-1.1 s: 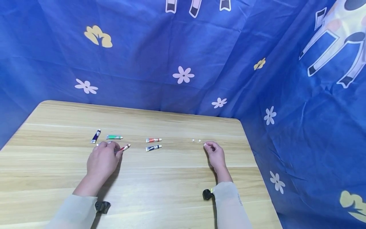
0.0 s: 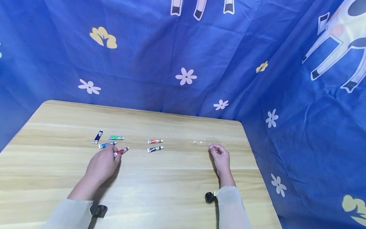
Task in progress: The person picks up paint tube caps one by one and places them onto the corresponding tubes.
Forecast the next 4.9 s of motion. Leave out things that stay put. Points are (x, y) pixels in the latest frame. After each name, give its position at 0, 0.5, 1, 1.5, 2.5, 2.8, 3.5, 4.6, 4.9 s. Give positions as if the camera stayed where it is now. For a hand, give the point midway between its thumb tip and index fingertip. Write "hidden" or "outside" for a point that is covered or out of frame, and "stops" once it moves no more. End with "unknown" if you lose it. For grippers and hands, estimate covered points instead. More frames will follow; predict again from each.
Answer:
red paint tube: (121, 151) (118, 153) (117, 155) (123, 157) (129, 158) (131, 160) (136, 162) (142, 164) (142, 165)
small white tube cap: (210, 146) (215, 146) (220, 147) (222, 149) (212, 147) (207, 148) (197, 151) (186, 154) (183, 155)
left hand: (106, 155) (105, 157) (103, 158) (109, 161) (116, 164) (119, 165) (123, 166) (127, 167) (128, 168)
right hand: (200, 147) (205, 146) (210, 147) (212, 148) (202, 148) (197, 149) (187, 153) (175, 155) (173, 156)

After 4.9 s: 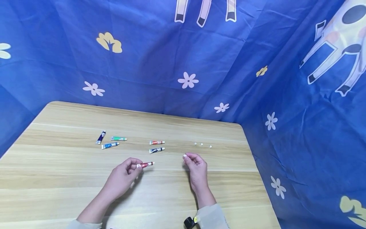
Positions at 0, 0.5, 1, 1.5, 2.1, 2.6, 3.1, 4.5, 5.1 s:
red paint tube: (145, 165) (146, 165) (149, 165) (152, 167) (153, 167) stops
small white tube cap: (185, 156) (180, 157) (174, 158) (170, 161) (165, 164) (162, 166) stops
left hand: (132, 168) (132, 167) (135, 168) (139, 170) stops
right hand: (174, 157) (170, 158) (165, 159) (159, 162) (154, 165) (152, 166) (152, 166) (151, 167) (152, 170)

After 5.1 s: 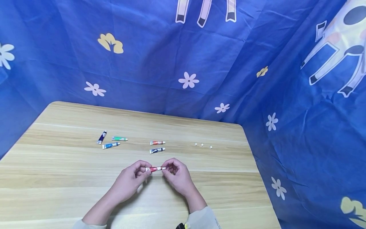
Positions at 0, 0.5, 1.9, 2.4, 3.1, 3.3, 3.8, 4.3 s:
red paint tube: (155, 169) (154, 168) (155, 171) (156, 171) (157, 167) (157, 167) (158, 162) (158, 161)
small white tube cap: (164, 168) (163, 166) (163, 169) (164, 169) (165, 166) (165, 165) (164, 160) (165, 160)
left hand: (142, 172) (141, 171) (140, 174) (142, 174) (144, 170) (144, 170) (143, 163) (143, 163)
right hand: (152, 170) (152, 168) (152, 170) (153, 170) (156, 169) (157, 169) (160, 166) (177, 159)

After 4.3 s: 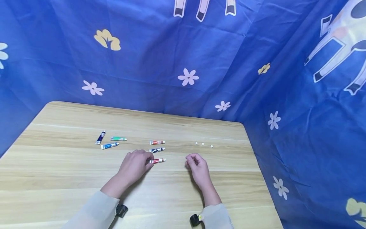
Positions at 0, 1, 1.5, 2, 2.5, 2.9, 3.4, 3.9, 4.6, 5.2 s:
left hand: (143, 164) (122, 165) (107, 164) (100, 160) (95, 148) (95, 144) (97, 143) (96, 147) (95, 145) (92, 147)
right hand: (177, 159) (198, 153) (202, 150) (204, 148) (204, 146) (203, 146) (202, 145) (202, 146) (203, 146) (205, 145)

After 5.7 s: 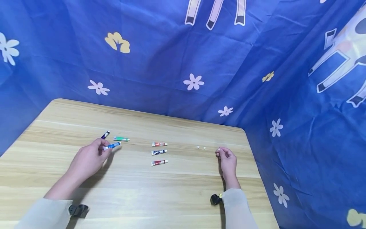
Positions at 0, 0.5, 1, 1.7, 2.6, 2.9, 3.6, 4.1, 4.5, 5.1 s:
light blue paint tube: (113, 146) (116, 147) (121, 148) (129, 154) (132, 156) (133, 156) (142, 163) (148, 165) (151, 166) (156, 168)
small white tube cap: (219, 149) (221, 147) (220, 146) (210, 150) (202, 151) (198, 152) (187, 157) (180, 159) (174, 162) (168, 165)
left hand: (99, 148) (102, 148) (107, 151) (116, 158) (118, 159) (120, 160) (130, 166) (135, 168) (138, 170) (142, 171)
right hand: (210, 149) (212, 147) (211, 146) (202, 149) (193, 152) (189, 153) (178, 158) (170, 160) (164, 162) (158, 166)

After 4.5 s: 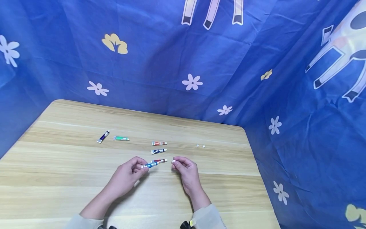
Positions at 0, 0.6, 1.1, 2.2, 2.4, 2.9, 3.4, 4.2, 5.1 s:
light blue paint tube: (150, 165) (155, 167) (157, 168) stops
small white tube cap: (173, 161) (168, 164) (165, 167) stops
left hand: (138, 169) (142, 170) (143, 171) stops
right hand: (163, 161) (158, 165) (155, 167) (155, 169) (155, 170) (156, 171) (156, 166) (155, 172) (156, 170)

